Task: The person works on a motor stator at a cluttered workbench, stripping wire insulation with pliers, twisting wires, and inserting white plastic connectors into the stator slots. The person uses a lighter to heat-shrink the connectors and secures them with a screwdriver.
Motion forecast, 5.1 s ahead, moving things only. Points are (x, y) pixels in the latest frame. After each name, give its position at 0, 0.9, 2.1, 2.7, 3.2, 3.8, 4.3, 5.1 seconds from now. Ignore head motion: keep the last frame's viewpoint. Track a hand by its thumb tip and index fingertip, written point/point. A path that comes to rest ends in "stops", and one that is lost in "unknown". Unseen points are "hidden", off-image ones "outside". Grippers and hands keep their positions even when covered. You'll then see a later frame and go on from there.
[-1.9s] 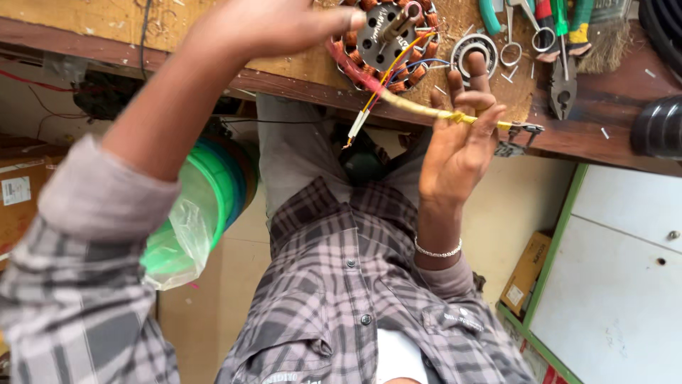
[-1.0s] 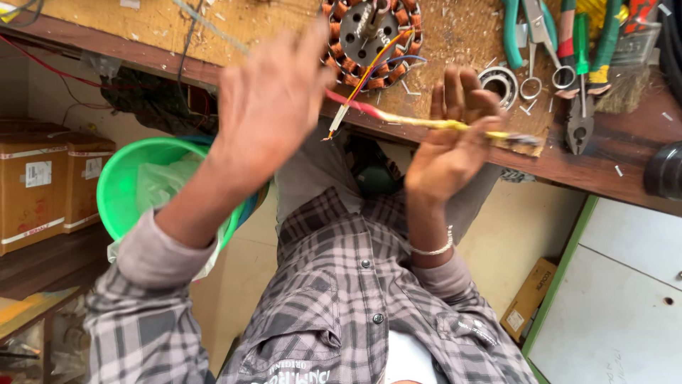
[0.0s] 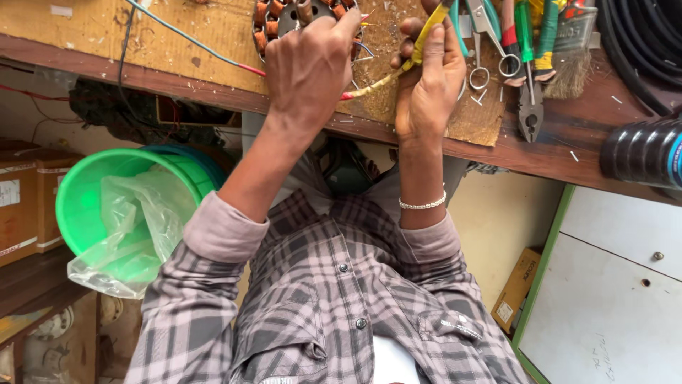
yellow-taped soldering tool with cable: (435, 19) (401, 18) (403, 6) (387, 16) stops
copper-wound motor stator with lead wires: (298, 23) (277, 30) (272, 14) outside outside stops
left hand: (335, 33)/(350, 7) (362, 11)/(353, 8) (356, 19)/outside (355, 13)/(343, 7) stops
right hand: (439, 30)/(430, 0) (374, 9)/(368, 28) (406, 12)/(397, 7) (394, 14)/(382, 26) stops

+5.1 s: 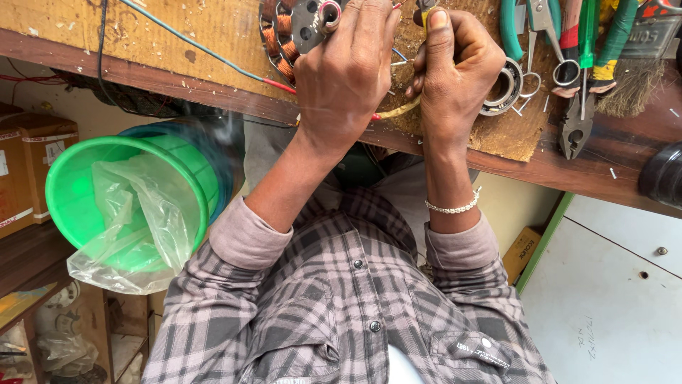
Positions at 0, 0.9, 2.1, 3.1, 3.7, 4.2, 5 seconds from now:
yellow-taped soldering tool with cable: (427, 14) (425, 14) (424, 15) (453, 32) (438, 32) (434, 35) (431, 34)
copper-wound motor stator with lead wires: (305, 25) (304, 24) (303, 25) (324, 18) (340, 17) stops
left hand: (399, 10)/outside (398, 13)/outside (396, 11)/(383, 5) (405, 18)/outside (413, 31)/outside (410, 30)/outside (408, 27)/outside
right hand: (439, 15)/(421, 24) (436, 14)/(418, 27) (435, 15)/(417, 25) (452, 40)/(444, 33) (444, 36)/(432, 40) (438, 41)/(428, 47) (436, 35)/(427, 46)

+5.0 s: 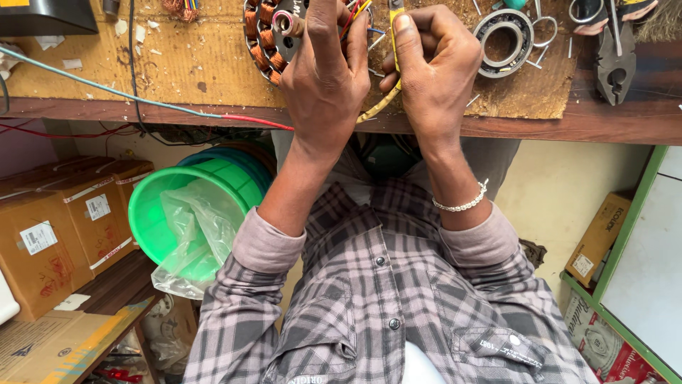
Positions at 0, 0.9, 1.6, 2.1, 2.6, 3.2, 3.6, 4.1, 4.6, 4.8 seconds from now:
copper-wound motor stator with lead wires: (287, 32) (288, 26) (295, 14) (296, 14) (295, 13) stops

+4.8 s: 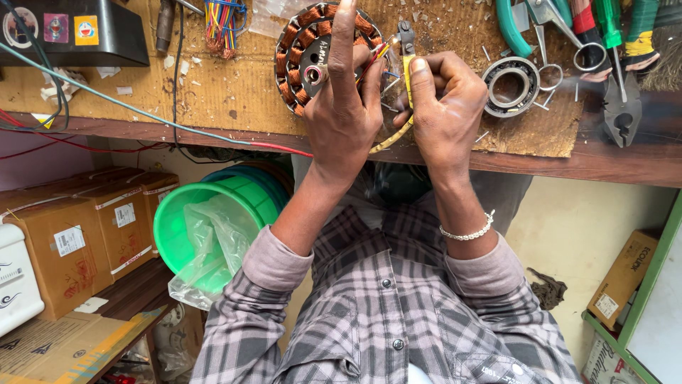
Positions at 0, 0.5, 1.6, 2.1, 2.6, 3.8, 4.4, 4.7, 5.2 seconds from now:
yellow-taped soldering tool with cable: (409, 61) (409, 62) (469, 76) (457, 69) (457, 67) (445, 72) (436, 77) (421, 81) (418, 81)
copper-wound motor stator with lead wires: (315, 58) (317, 58) (337, 61) (333, 61) (329, 67) (326, 68) (315, 68) (307, 72) (304, 76)
left hand: (381, 60)/(343, 20) (381, 59)/(342, 10) (392, 91)/(388, 76) (396, 87)/(389, 72) (395, 91)/(391, 76) (381, 96)/(381, 76) (379, 79)/(372, 73) (370, 86)/(371, 65) (372, 83)/(369, 68)
right hand: (415, 58)/(408, 72) (415, 59)/(409, 74) (481, 78)/(471, 75) (462, 78)/(457, 69) (447, 75)/(453, 65) (447, 78)/(444, 73) (435, 84)/(439, 78) (426, 84)/(426, 82) (426, 83)/(421, 87)

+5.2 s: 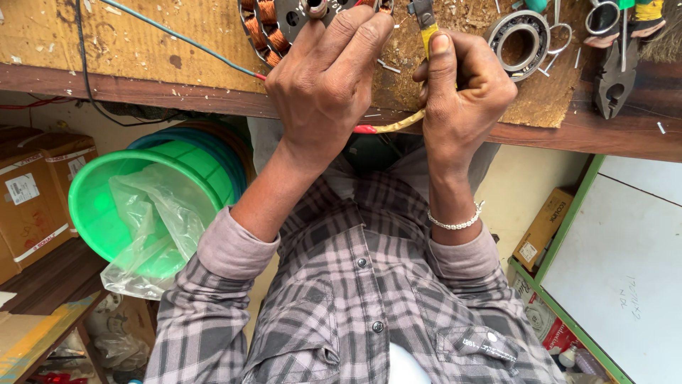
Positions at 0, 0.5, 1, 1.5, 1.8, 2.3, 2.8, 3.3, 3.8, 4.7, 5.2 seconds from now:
yellow-taped soldering tool with cable: (429, 36) (426, 37) (423, 36) (424, 36) (422, 36) (423, 36) (423, 37) (423, 38) (422, 38) (468, 27) (461, 30)
copper-wound motor stator with lead wires: (293, 17) (288, 19) (285, 19) (285, 18) (283, 19) (286, 19) (287, 18) (287, 19) (290, 18) (306, 27) (301, 40)
left hand: (379, 34)/(382, 13) (379, 31)/(380, 11) (382, 30)/(379, 10) (377, 29)/(378, 9) (378, 28)/(377, 10) (378, 32)/(380, 12) (375, 33)/(378, 11) (376, 32)/(379, 10) (382, 32)/(381, 10) (371, 72)/(360, 57) (397, 48)/(386, 20)
right hand: (440, 40)/(430, 44) (438, 37)/(427, 45) (436, 37)/(426, 47) (436, 36)/(425, 44) (436, 38)/(425, 46) (436, 39)/(426, 47) (436, 39)/(425, 50) (436, 39)/(425, 50) (434, 40)/(424, 49) (463, 41)/(474, 13) (459, 44)/(464, 22)

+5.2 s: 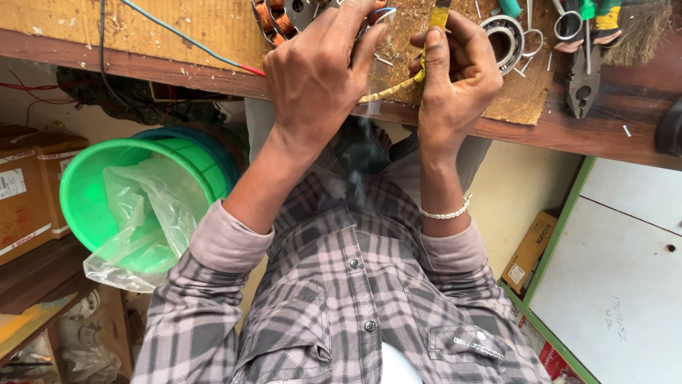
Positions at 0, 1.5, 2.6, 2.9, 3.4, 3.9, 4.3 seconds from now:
yellow-taped soldering tool with cable: (438, 19) (431, 77) (435, 26) (425, 32) (420, 28) stops
copper-wound motor stator with lead wires: (297, 12) hidden (286, 30) (287, 24) (281, 25) stops
left hand: (382, 25)/outside (359, 40)/(334, 65) (376, 20)/outside (380, 15)/outside (374, 17)/outside stops
right hand: (436, 30)/(441, 13) (451, 52)/(475, 67) (435, 34)/(436, 30) (432, 38)/(427, 36) stops

